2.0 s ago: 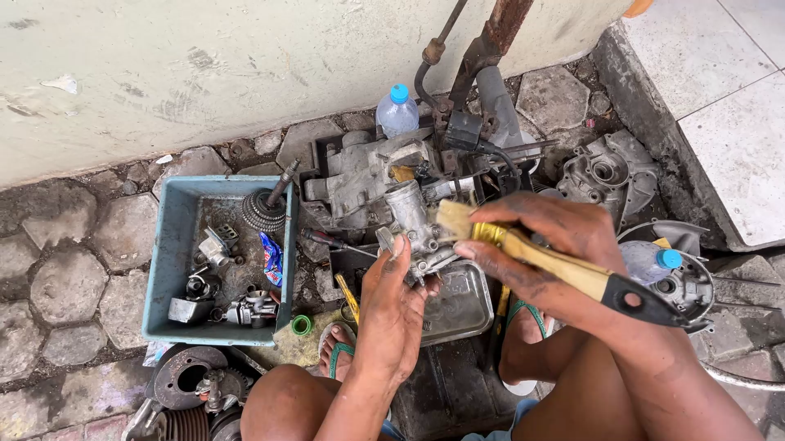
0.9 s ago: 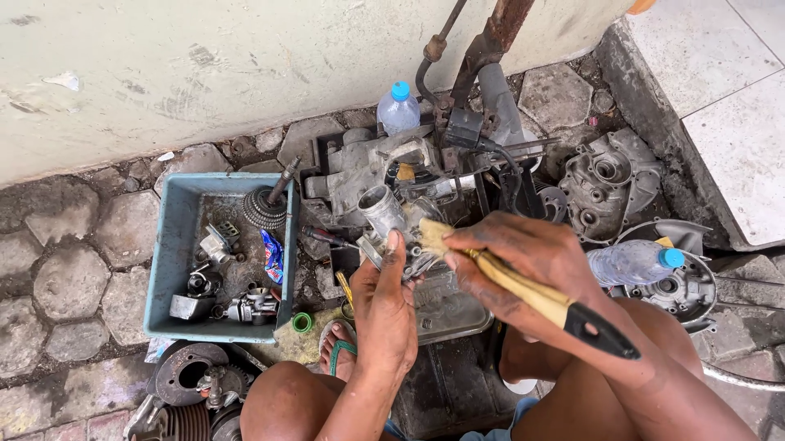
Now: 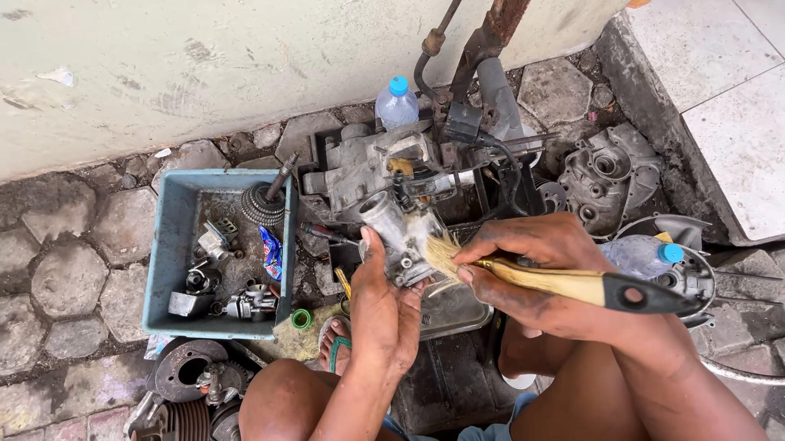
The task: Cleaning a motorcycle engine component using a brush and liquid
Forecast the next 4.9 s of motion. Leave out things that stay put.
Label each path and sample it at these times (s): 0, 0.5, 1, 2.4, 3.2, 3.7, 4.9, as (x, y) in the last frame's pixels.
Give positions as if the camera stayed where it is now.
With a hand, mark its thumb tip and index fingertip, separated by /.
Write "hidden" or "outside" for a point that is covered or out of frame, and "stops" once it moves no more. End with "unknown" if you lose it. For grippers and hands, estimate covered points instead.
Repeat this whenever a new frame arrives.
silver metal carburetor: (402, 235) (396, 233) (397, 237) (386, 233) (376, 228) (390, 227) (401, 233)
yellow paintbrush with black handle tip: (552, 279) (525, 308) (560, 248) (493, 303) (493, 315) (499, 318) (506, 319)
left hand: (368, 234)/(405, 221) (356, 245)/(370, 238) (351, 237)/(384, 212) (351, 236)/(391, 217) (344, 241)/(394, 233) (355, 245)/(398, 227) (372, 236)/(425, 233)
right hand: (462, 275)/(458, 268) (440, 297)/(427, 287) (480, 222)/(476, 228) (444, 255)/(439, 243) (432, 288)/(425, 266) (434, 291)/(427, 278) (441, 310)/(421, 296)

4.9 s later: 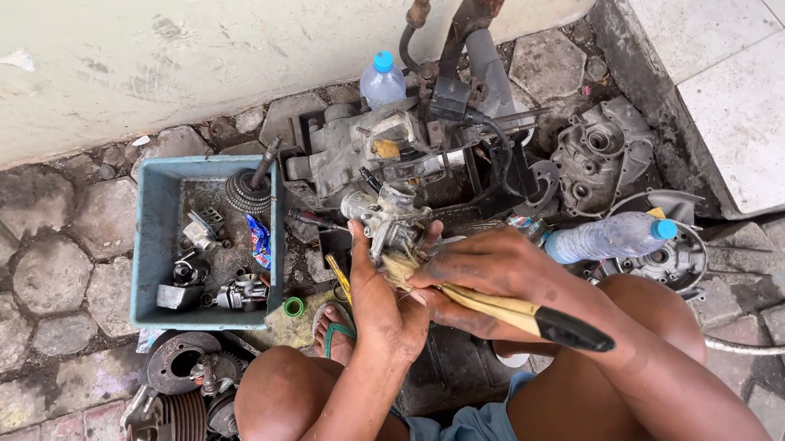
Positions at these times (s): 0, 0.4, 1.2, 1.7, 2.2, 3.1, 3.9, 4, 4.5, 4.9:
silver metal carburetor: (388, 218) (374, 246) (381, 258) (385, 250) (387, 249) (374, 245) (395, 248) (389, 246) (384, 254) (377, 251)
yellow paintbrush with black handle tip: (497, 306) (522, 317) (466, 301) (484, 286) (481, 297) (511, 285) (497, 333) (509, 305) (485, 340) (488, 311)
left hand: (356, 222)/(413, 216) (348, 249)/(345, 238) (338, 254)/(380, 252) (356, 251)/(394, 248) (359, 254)/(392, 250) (341, 251)/(384, 230) (362, 250)/(406, 228) (362, 250)/(398, 226) (356, 257)/(394, 233) (344, 259)/(376, 230)
right hand: (429, 298)/(407, 285) (450, 300)/(449, 284) (454, 313)/(457, 301) (477, 295)/(473, 286) (490, 313)/(484, 310) (526, 291)/(530, 273) (456, 336)/(443, 317) (468, 305)/(460, 276) (453, 338)/(443, 320) (451, 304)/(451, 298)

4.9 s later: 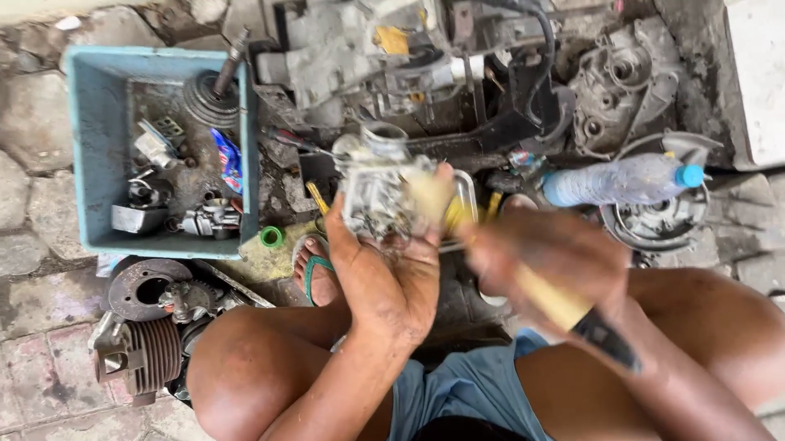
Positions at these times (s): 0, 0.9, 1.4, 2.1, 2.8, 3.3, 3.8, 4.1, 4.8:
silver metal carburetor: (383, 186) (397, 187) (396, 187) (395, 174) (373, 174) (381, 171) (404, 178) (408, 178) (418, 200)
yellow paintbrush with black handle tip: (521, 269) (520, 297) (515, 302) (498, 317) (455, 308) (473, 311) (519, 329) (549, 260) (575, 246)
left hand: (342, 193)/(382, 159) (361, 188)/(409, 164) (356, 189)/(404, 162) (362, 176)/(405, 159) (342, 187)/(397, 151) (357, 184)/(406, 159) (378, 187)/(432, 172) (394, 190)/(422, 177) (402, 208)/(438, 189)
right hand: (477, 258)/(475, 251) (470, 293)/(450, 268) (460, 283)/(440, 263) (450, 292)/(440, 281) (428, 308)/(418, 285) (428, 295)/(417, 277) (479, 292)/(475, 286) (515, 240)/(503, 216) (533, 217)/(521, 203)

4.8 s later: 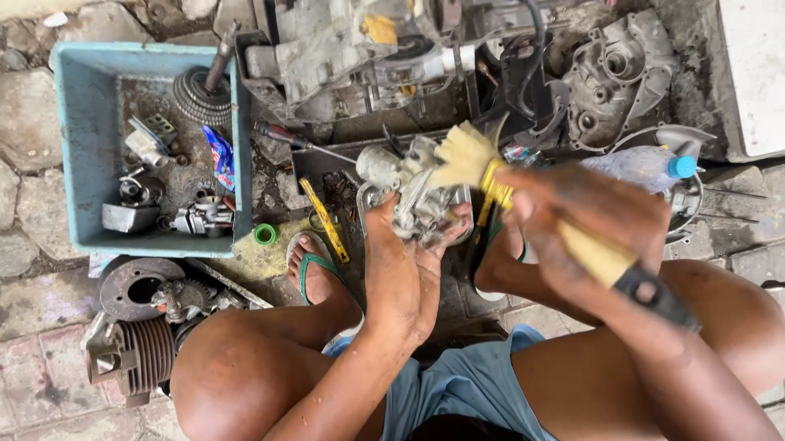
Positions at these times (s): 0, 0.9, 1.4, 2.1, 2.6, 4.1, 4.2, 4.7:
silver metal carburetor: (408, 190) (421, 193) (426, 193) (425, 196) (418, 199) (448, 215) (446, 212) (450, 222)
yellow paintbrush with black handle tip: (564, 230) (523, 270) (587, 267) (565, 279) (561, 285) (640, 247) (645, 231) (647, 229)
left hand: (393, 199)/(429, 179) (405, 208)/(429, 197) (398, 215)/(413, 210) (405, 220)/(426, 201) (389, 207)/(417, 201) (413, 217)/(430, 213) (405, 218)/(430, 207) (410, 230)/(429, 222)
right hand: (522, 202)/(510, 188) (481, 247)/(487, 225) (520, 246)/(504, 230) (511, 271)/(489, 251) (512, 258)/(505, 248) (598, 230)/(566, 224) (615, 208)/(581, 201) (613, 220)/(580, 213)

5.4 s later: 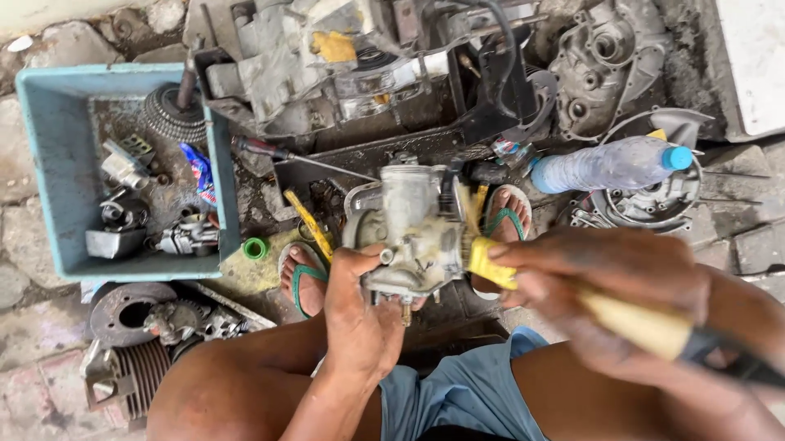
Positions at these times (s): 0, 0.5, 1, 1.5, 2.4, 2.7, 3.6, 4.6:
silver metal carburetor: (412, 235) (410, 240) (398, 211) (406, 216) (407, 211) (409, 210) (398, 202) (341, 255)
yellow paintbrush with black handle tip: (613, 312) (619, 301) (613, 295) (612, 258) (506, 344) (530, 340) (542, 298) (453, 262)
left hand: (370, 263)/(378, 263) (366, 258)/(388, 250) (407, 244)/(404, 208) (415, 235)/(415, 203) (397, 266)/(418, 270) (391, 279)/(421, 233) (399, 247)/(405, 212) (312, 242)/(320, 233)
right hand: (519, 281)/(500, 260) (548, 280)/(525, 274) (566, 272)/(546, 236) (561, 242)/(537, 223) (471, 332)/(457, 308) (503, 325)/(480, 297) (501, 272)/(518, 260) (444, 272)/(436, 255)

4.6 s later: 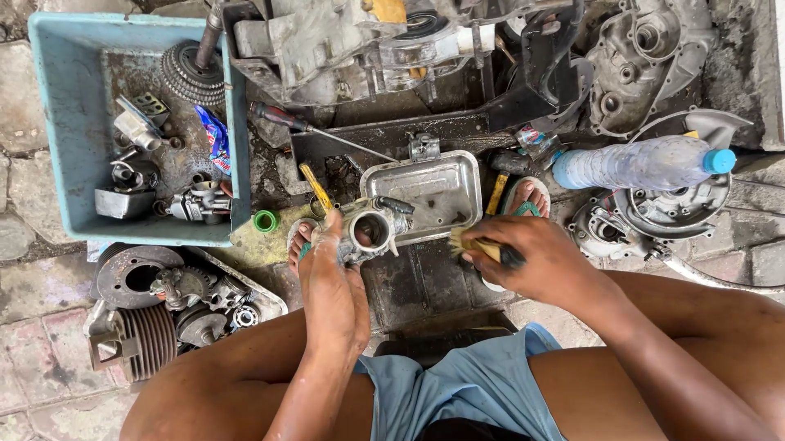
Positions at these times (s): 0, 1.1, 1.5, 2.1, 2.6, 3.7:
silver metal carburetor: (365, 232) (394, 229) (405, 227) (468, 211) (588, 174) (563, 138)
yellow paintbrush with black handle tip: (488, 249) (501, 204) (496, 216) (489, 233) (482, 247) (482, 247)
left hand: (340, 215)/(343, 207) (383, 229)/(401, 214) (392, 227)/(405, 210) (459, 197)/(460, 186) (593, 146)/(585, 154) (555, 111)/(547, 87)
right hand: (471, 258)/(464, 240) (490, 200)/(485, 179) (695, 122)/(750, 91) (629, 140)/(676, 113) (595, 161)/(661, 128) unknown

